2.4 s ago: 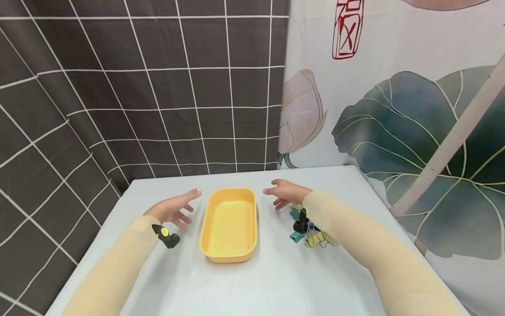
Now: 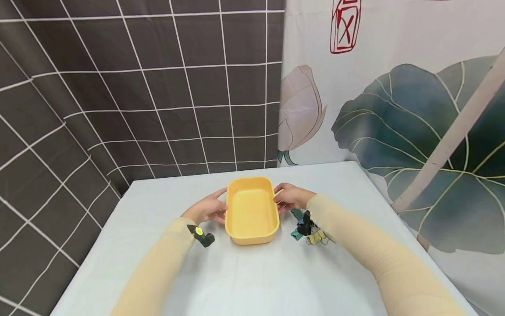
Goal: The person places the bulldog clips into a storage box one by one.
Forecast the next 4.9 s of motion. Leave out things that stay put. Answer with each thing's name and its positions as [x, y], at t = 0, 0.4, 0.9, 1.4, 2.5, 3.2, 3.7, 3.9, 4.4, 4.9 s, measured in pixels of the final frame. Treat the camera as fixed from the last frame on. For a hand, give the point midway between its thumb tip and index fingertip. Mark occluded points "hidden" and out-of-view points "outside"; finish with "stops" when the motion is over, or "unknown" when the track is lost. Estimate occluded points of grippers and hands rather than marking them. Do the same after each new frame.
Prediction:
yellow plastic storage box: [252, 210] [259, 205] [263, 200] stops
pink bulldog clip: [316, 206] [316, 206] [316, 206] [316, 206] [316, 206] [316, 206] [315, 206] [315, 207] [315, 203] [311, 194]
left hand: [230, 199] [237, 195] [242, 190] stops
right hand: [276, 198] [283, 193] [287, 188] [287, 186] [315, 171] [315, 188] [315, 189] [314, 190] [315, 188] [310, 179]

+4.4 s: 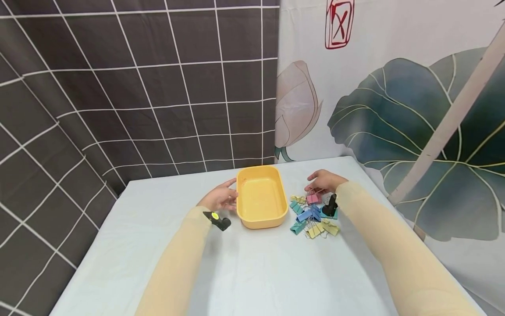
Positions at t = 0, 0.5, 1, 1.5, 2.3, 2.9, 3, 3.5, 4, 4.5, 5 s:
pink bulldog clip: [313, 198] [309, 189] [298, 180] [285, 176] [272, 177] [271, 178] [271, 179] [269, 183] [268, 192] stops
right hand: [312, 183] [308, 174] [297, 164] [284, 159] [270, 161] [268, 163] [268, 165] [268, 169] [269, 167] [275, 160] [294, 160]

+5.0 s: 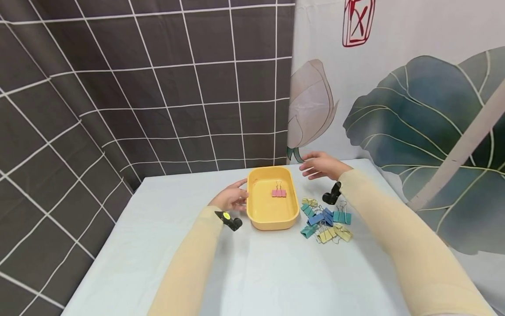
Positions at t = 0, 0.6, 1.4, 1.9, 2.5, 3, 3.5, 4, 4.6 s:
teal bulldog clip: [342, 217] [342, 217] [342, 217] [343, 217] [342, 213] [332, 199] [318, 188] [305, 181] [287, 182]
right hand: [307, 162] [333, 174] [340, 197] [342, 201] [342, 194] [335, 182] [323, 172] [309, 165] [290, 166]

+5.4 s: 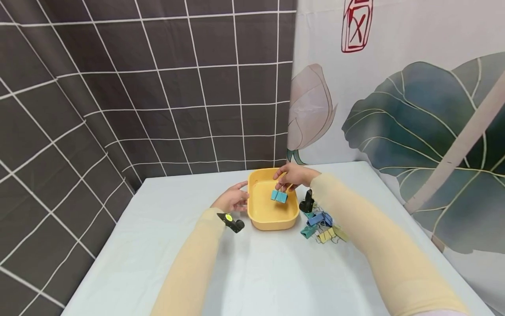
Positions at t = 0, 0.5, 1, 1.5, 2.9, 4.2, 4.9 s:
teal bulldog clip: [279, 197] [280, 202] [280, 208] stops
teal bulldog clip: [307, 211] [307, 211] [307, 211] [307, 211] [309, 210] [307, 196] [291, 188]
right hand: [280, 181] [281, 185] [293, 171] [313, 175] [316, 197] [313, 181] [296, 173]

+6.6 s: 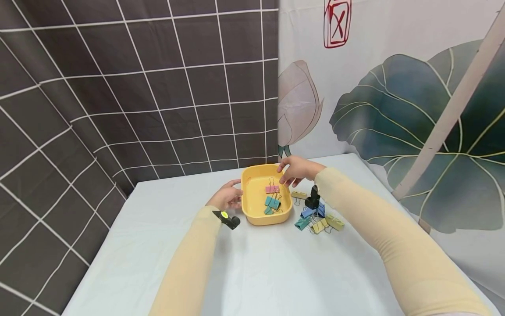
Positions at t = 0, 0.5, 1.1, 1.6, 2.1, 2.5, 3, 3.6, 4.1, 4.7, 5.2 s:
yellow bulldog clip: [299, 195] [299, 195] [299, 195] [299, 195] [299, 196] [299, 197] [299, 196] [298, 195] [296, 188] [295, 182] [288, 181]
right hand: [283, 177] [295, 175] [298, 182] [297, 186] [296, 190] [296, 192] [298, 190] [299, 186] [298, 177] [297, 170] [290, 169]

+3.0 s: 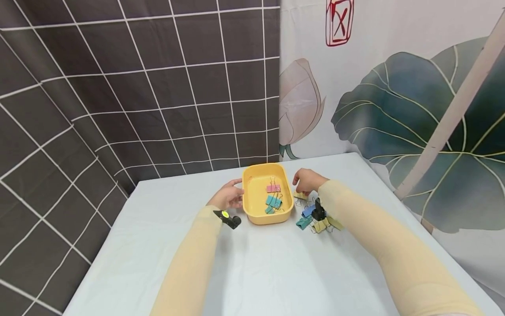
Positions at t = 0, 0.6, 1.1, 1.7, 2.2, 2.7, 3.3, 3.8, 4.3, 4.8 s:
yellow bulldog clip: [301, 196] [299, 194] [298, 187] [297, 181] [290, 180] [284, 190] [281, 198] stops
left hand: [246, 186] [245, 187] [246, 187] [247, 187] [246, 186] [246, 187] [246, 190] [245, 193] [245, 195] [245, 199]
right hand: [300, 189] [301, 185] [300, 176] [299, 170] [291, 168] [291, 171] [310, 177] [320, 190] [318, 193] [316, 197]

